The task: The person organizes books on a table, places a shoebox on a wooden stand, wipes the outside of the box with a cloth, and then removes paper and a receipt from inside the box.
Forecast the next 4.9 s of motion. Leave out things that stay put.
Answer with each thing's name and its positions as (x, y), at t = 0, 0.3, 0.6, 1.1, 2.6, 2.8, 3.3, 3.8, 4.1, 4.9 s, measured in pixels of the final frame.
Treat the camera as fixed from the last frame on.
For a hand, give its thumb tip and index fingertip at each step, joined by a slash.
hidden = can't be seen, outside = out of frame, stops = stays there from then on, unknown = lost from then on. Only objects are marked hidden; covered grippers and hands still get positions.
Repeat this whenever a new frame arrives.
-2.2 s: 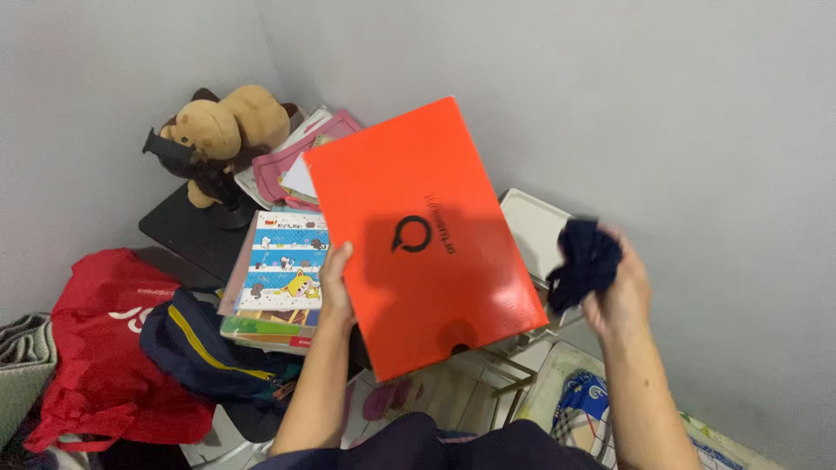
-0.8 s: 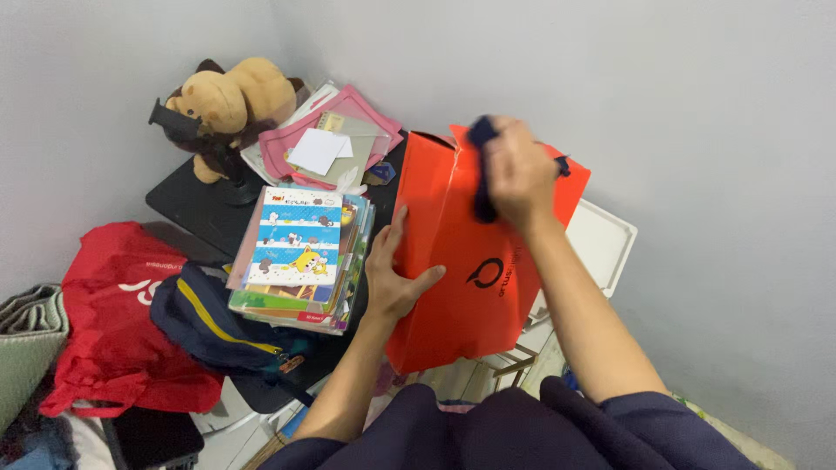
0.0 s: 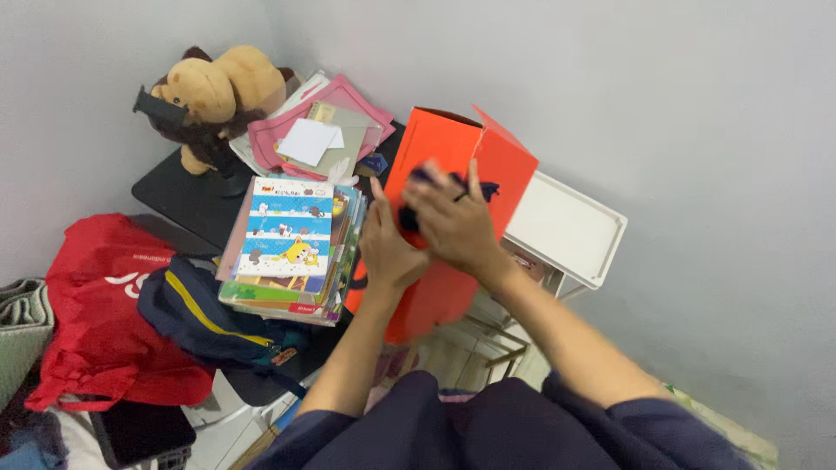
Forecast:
orange shoebox: (444, 222) (424, 247) (423, 247) (422, 247) (423, 175) (420, 163) (404, 160) (417, 128) (483, 131) (400, 234)
dark navy cloth: (428, 193) (471, 172) (420, 200) (428, 187) (440, 215) (434, 233) (494, 214) (563, 182) (558, 162) (545, 109)
left hand: (437, 235)/(371, 174) (448, 267)/(379, 194) (450, 268)/(382, 195) (445, 272)/(382, 200) (338, 226)/(385, 218) (341, 226)/(385, 221) (343, 213)/(379, 203) (404, 232)/(345, 217) (234, 242)/(260, 228) (299, 276)/(328, 255)
right hand: (426, 211)/(409, 193) (477, 159)/(471, 141) (432, 214)/(420, 193) (445, 186)/(438, 173) (457, 254)/(438, 228) (456, 257)/(437, 234) (444, 289)/(489, 214) (546, 196)/(528, 176) (641, 160)/(604, 144) (581, 71)/(550, 92)

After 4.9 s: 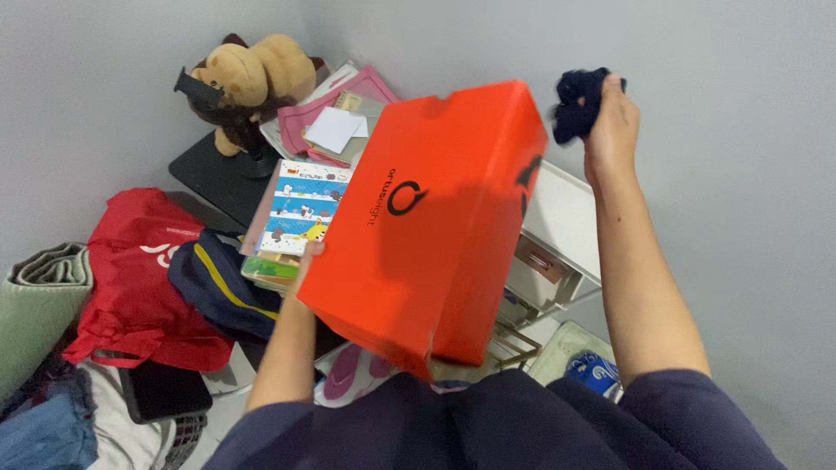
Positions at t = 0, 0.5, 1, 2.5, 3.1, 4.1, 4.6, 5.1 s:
orange shoebox: (425, 225) (411, 212) (424, 203) (424, 212) (357, 172) (453, 194) (477, 208) (476, 169)
dark navy cloth: (577, 104) (433, 280) (455, 136) (541, 70) (404, 244) (514, 147) (579, 142) (466, 222)
left hand: (326, 255)/(354, 239) (330, 249)/(365, 231) (337, 253)/(382, 240) (365, 259)/(411, 242) (380, 241)/(424, 222) (374, 246)/(415, 236) (398, 227)/(450, 231) (386, 211)/(440, 214)
right hand: (616, 67)/(584, 89) (455, 309)/(424, 271) (465, 184)/(449, 145) (554, 60)/(535, 55) (408, 288)/(402, 253) (522, 167)/(506, 156) (579, 177)/(618, 130) (449, 253)/(438, 217)

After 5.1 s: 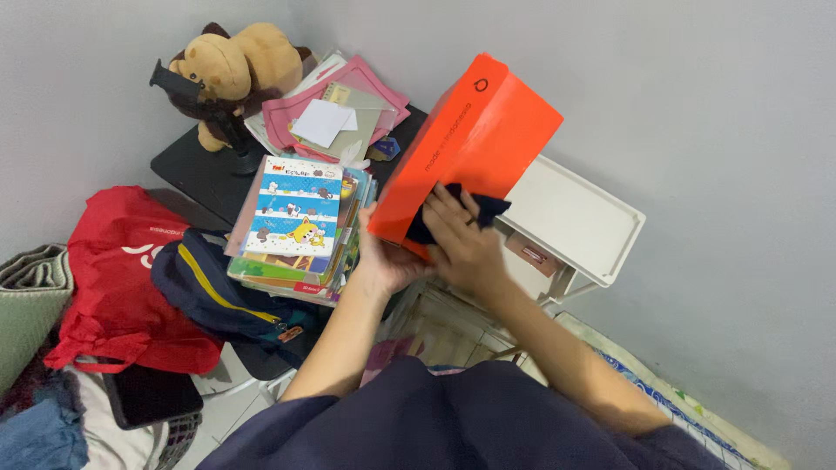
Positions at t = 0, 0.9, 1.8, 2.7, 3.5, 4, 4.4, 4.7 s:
orange shoebox: (464, 157) (444, 155) (463, 161) (449, 197) (447, 200) (457, 198) (455, 189) (433, 181)
dark navy cloth: (455, 213) (457, 152) (458, 180) (545, 118) (547, 143) (563, 135) (648, 167) (556, 218)
left hand: (372, 202)/(428, 203) (382, 191)/(429, 194) (386, 196)/(436, 203) (399, 210)/(433, 230) (399, 215)/(430, 229) (399, 214)/(439, 227) (393, 219)/(431, 228) (400, 237)/(377, 208)
right hand: (438, 245)/(425, 208) (493, 170)/(474, 131) (479, 208)/(470, 175) (562, 118)/(559, 95) (552, 169)/(551, 148) (585, 155)/(582, 126) (685, 147)/(659, 148) (543, 197)/(546, 198)

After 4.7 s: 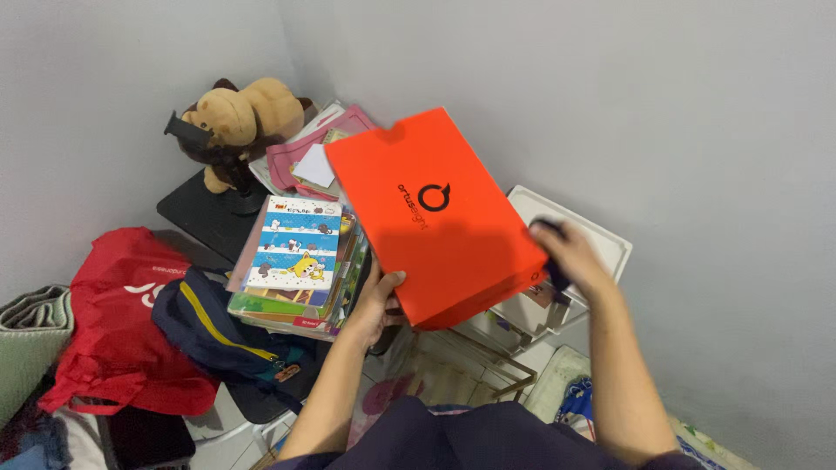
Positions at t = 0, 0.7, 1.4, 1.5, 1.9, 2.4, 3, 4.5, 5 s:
orange shoebox: (434, 219) (432, 264) (502, 248) (510, 238) (514, 228) (557, 232) (568, 236) stops
dark navy cloth: (551, 251) (514, 319) (515, 337) (515, 340) (559, 325) (609, 332) (681, 313) hidden (394, 252)
left hand: (404, 273)/(382, 246) (386, 300)/(381, 283) (420, 288)/(445, 290) (437, 273)/(468, 288) (507, 266)/(466, 263) (573, 278)/(521, 269) (491, 257)/(484, 258) (490, 201)/(485, 207) (490, 207)/(478, 219)
right hand: (536, 231)/(541, 232) (521, 292)/(507, 292) (542, 282)/(515, 278) (565, 289)/(531, 283) (584, 295)/(551, 294) (609, 297)/(600, 295) (709, 301)/(694, 306) (637, 311)/(624, 315) (636, 304)/(626, 313)

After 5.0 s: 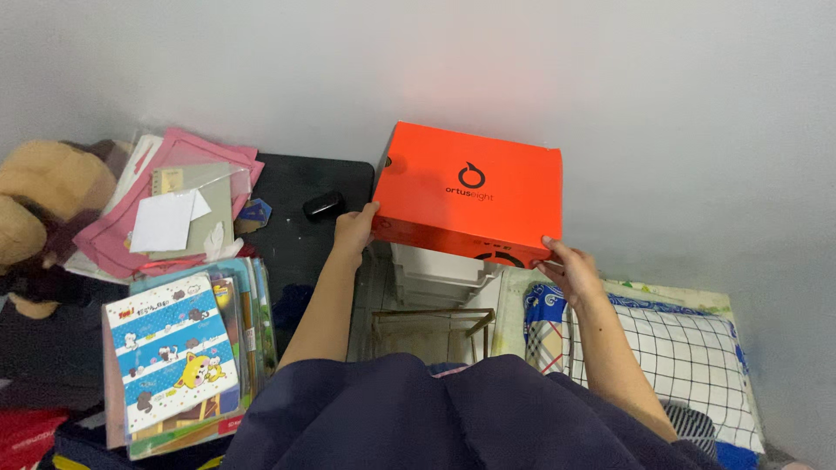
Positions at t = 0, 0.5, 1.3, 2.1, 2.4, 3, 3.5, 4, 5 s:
orange shoebox: (468, 195) (470, 197) (471, 199) (474, 188) (456, 212) (441, 243) (408, 205) (461, 180) (482, 134)
left hand: (374, 204)/(371, 217) (371, 197)/(369, 199) (375, 184)/(361, 161) (374, 236)/(357, 239) (327, 270)/(315, 264) (315, 335)/(304, 320) (309, 322)/(324, 305) (355, 259)/(371, 254) (378, 209)/(361, 232)
right hand: (551, 240)/(545, 247) (563, 220)/(566, 231) (556, 195)/(595, 155) (627, 138)/(617, 128) (630, 120)/(626, 121) (572, 140)/(579, 134) (556, 168)/(556, 152) (557, 142)/(553, 131) (567, 130)/(605, 114)

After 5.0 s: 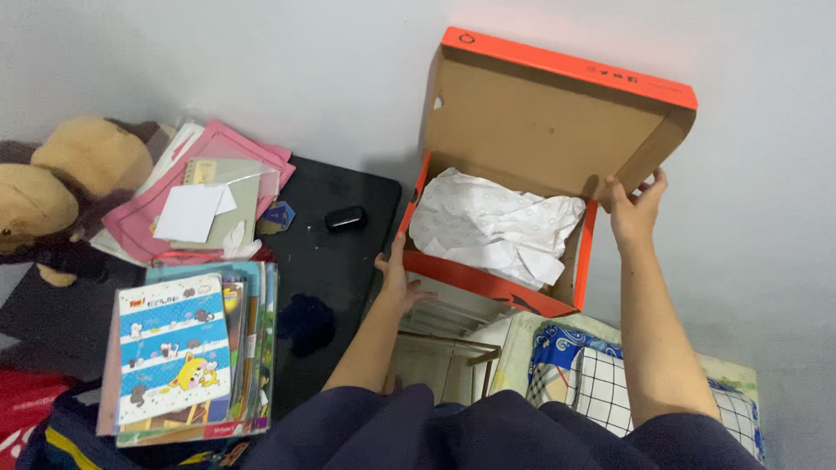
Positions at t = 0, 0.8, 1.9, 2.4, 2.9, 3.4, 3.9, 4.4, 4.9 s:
orange shoebox: (522, 180) (524, 247) stops
white wrapping paper: (494, 226) (476, 251) (473, 278) (553, 201) (571, 207) (380, 254) (326, 302) (202, 198) (195, 211)
small white receipt: hidden hidden hidden hidden hidden hidden (522, 266) (507, 251) (511, 242)
left hand: (402, 236)/(380, 252) (309, 340)/(305, 336) (416, 302)/(417, 279) (408, 306)/(405, 279) (385, 286)/(362, 248) (225, 344)/(234, 316) (314, 375)/(322, 324) (208, 259)/(203, 238) (280, 266)/(276, 267)
right hand: (611, 180)/(653, 168) (484, 273)/(504, 215) (507, 294)/(519, 241) (628, 205)/(642, 194) (581, 232)/(573, 215) (502, 283)/(489, 268) (347, 393)/(339, 380) (507, 247)/(501, 225) (504, 258)/(535, 233)

